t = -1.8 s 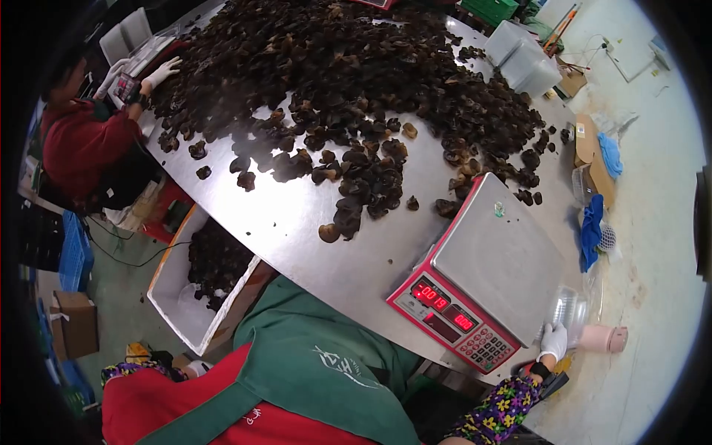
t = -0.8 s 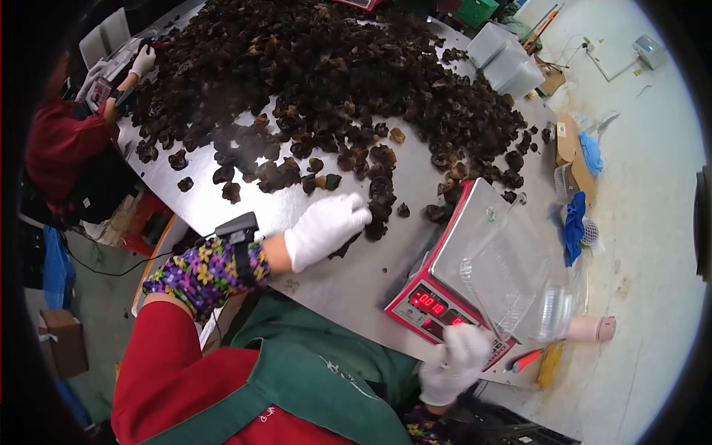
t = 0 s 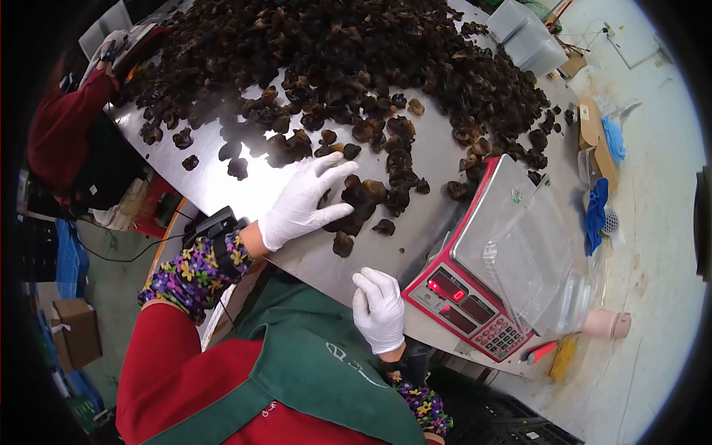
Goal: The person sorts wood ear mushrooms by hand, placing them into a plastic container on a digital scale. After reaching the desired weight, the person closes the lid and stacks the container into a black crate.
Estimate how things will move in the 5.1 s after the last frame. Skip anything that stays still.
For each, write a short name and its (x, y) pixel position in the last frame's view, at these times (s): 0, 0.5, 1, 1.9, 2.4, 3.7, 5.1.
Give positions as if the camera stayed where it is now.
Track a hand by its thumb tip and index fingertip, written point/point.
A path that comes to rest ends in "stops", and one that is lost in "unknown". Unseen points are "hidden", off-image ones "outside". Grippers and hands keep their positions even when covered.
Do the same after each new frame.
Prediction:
clear plastic clamshell container: (528, 256) (528, 256) (528, 256) (536, 238) (516, 242) stops
handful of wood ear mushrooms: (362, 200) (373, 185) (395, 193) (516, 244) (498, 248) (498, 248) hidden
handful of wood ear mushrooms: hidden hidden hidden (390, 140) (389, 136) (381, 156) (497, 254)
left hand: (346, 212)/(352, 167) (373, 194)/(381, 176) (400, 216)/(407, 192) (513, 287)/(540, 261) (395, 125)/(395, 117) (400, 166)/(405, 152) (444, 191)/(449, 180)
right hand: (359, 290)/(357, 274) (359, 290)/(358, 276) (492, 322)/(512, 305) (494, 308)/(507, 293) (446, 335)/(451, 325) (380, 310)/(382, 297) (383, 312)/(383, 300)

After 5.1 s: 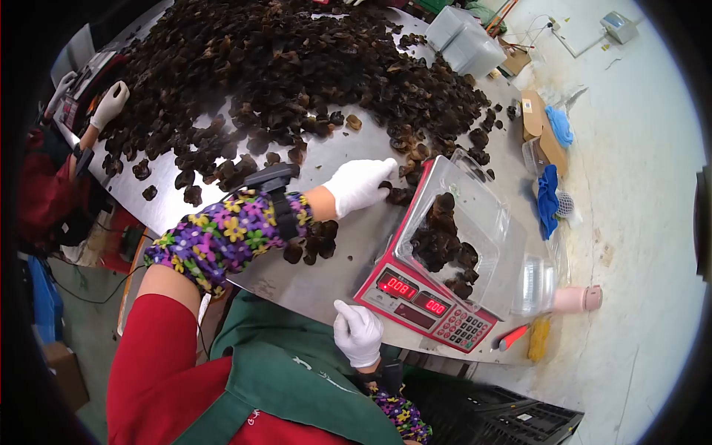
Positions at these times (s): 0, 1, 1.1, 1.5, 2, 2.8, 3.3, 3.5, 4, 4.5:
handful of wood ear mushrooms: (315, 243) (315, 243) (315, 243) (320, 242) (288, 249) (466, 269) hidden hidden hidden hidden
left hand: (383, 192)/(388, 181) (406, 248)/(428, 202) (349, 273)/(379, 223) (331, 253)/(334, 239) (290, 263)/(298, 238) (463, 272)/(477, 253) (282, 176)/(282, 147) (250, 181)/(248, 162) (270, 183)/(268, 175) (264, 180)/(272, 170)
right hand: (339, 313)/(337, 301) (341, 316)/(340, 304) (339, 315)/(339, 303) (341, 314)/(337, 302) (340, 318)/(336, 307) (458, 308)/(467, 292) (379, 335)/(375, 326) (331, 325)/(321, 316) (326, 312)/(317, 301) (327, 310)/(318, 300)

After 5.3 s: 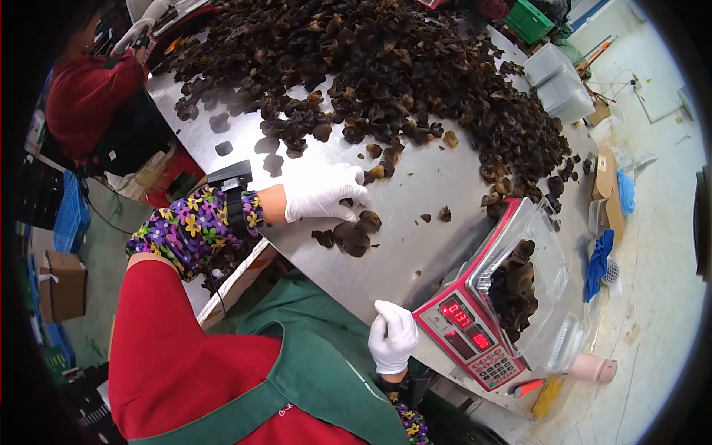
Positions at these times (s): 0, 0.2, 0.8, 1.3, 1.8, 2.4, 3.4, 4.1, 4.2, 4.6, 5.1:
left hand: (351, 215)/(362, 206) (356, 226)/(367, 214) (354, 251)/(355, 226) (345, 220)/(355, 210) (318, 204)/(326, 196) (280, 186)/(286, 179) (356, 251)/(357, 241) (372, 223)/(375, 216) (391, 224)/(396, 215) (533, 305)/(551, 296) (515, 322)/(555, 298)

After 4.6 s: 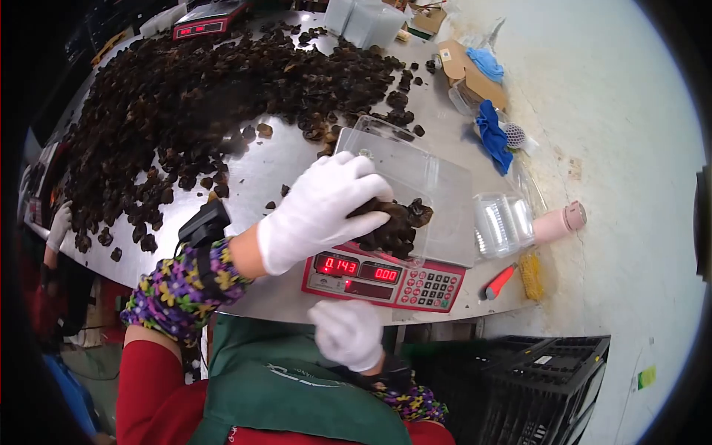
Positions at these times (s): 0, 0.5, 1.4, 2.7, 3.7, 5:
left hand: (372, 213)/(381, 191) (375, 238)/(400, 190) (378, 195)/(381, 178) (230, 257)/(229, 229) (220, 221)/(215, 215) (161, 177)/(183, 175)
right hand: (322, 319)/(314, 308) (424, 254)/(426, 237) (425, 231)/(429, 226) (263, 304)/(253, 295) (262, 306)/(255, 297) (263, 308)/(255, 302)

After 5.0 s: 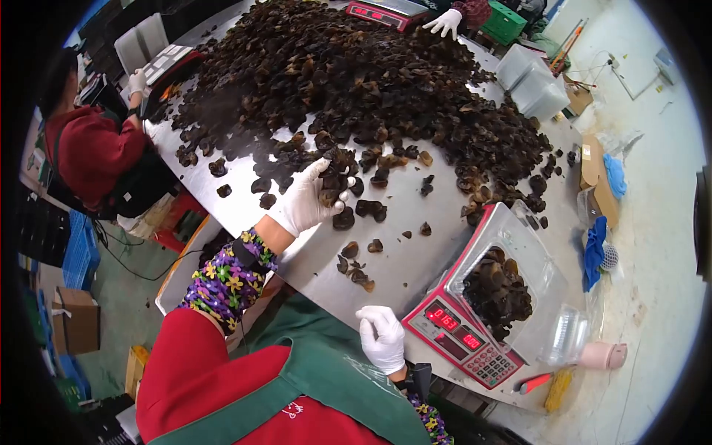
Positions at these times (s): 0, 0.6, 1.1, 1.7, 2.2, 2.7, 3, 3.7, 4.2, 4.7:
handful of wood ear mushrooms: (336, 178) (522, 297) hidden hidden hidden hidden hidden hidden hidden hidden
left hand: (322, 157)/(345, 167) (507, 312)/(528, 300) (474, 299)/(508, 272) (480, 298)/(518, 271) (476, 295)/(495, 282) (428, 255)/(436, 248) (468, 272)/(483, 252) (526, 206)/(521, 209) (449, 200)/(449, 192) (464, 279)/(467, 266)
right hand: (363, 321)/(361, 314) (508, 363)/(517, 354) (521, 332)/(541, 313) (534, 336)/(547, 320) (550, 333)/(555, 320) (529, 351)/(531, 343) (505, 343)/(506, 339) (536, 355)/(535, 351) (571, 341)/(566, 329) (580, 288)/(562, 270)

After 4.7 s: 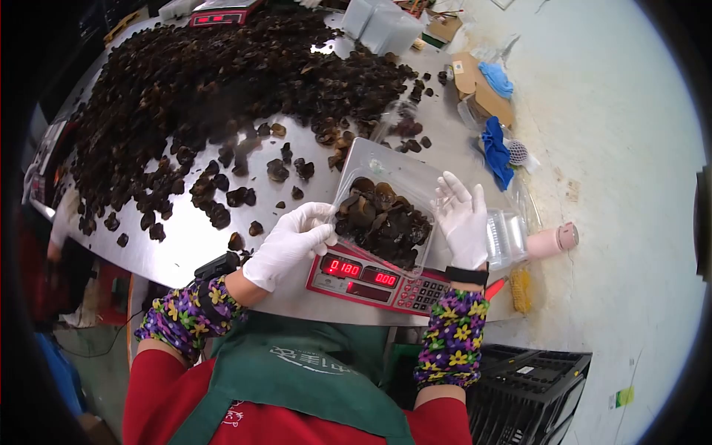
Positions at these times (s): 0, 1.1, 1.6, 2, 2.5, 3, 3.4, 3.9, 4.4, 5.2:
clear plastic clamshell container: (386, 211) (414, 255) outside outside hidden hidden hidden hidden hidden hidden
clear plastic clamshell container: hidden hidden hidden hidden (494, 237) (501, 233) (531, 213) (394, 211) (390, 209) (397, 203)
handful of wood ear mushrooms: hidden hidden hidden hidden (209, 211) (209, 211) (209, 211) (209, 211) (213, 216) (384, 231)
left hand: (329, 223)/(333, 211) (350, 282)/(343, 265) (401, 357)/(413, 349) (332, 312)/(340, 309) (216, 285)/(221, 279) (189, 219)/(188, 208) (197, 188)/(193, 185) (164, 200)/(169, 195) (209, 220)/(205, 214) (400, 249)/(401, 212)
right hand: (473, 187)/(446, 177) (445, 307)/(456, 287) outside outside (506, 236)/(508, 226) (485, 253)/(490, 254) (521, 237)/(522, 239) (392, 266)/(398, 249) (397, 267)/(395, 256) (393, 273)/(391, 265)

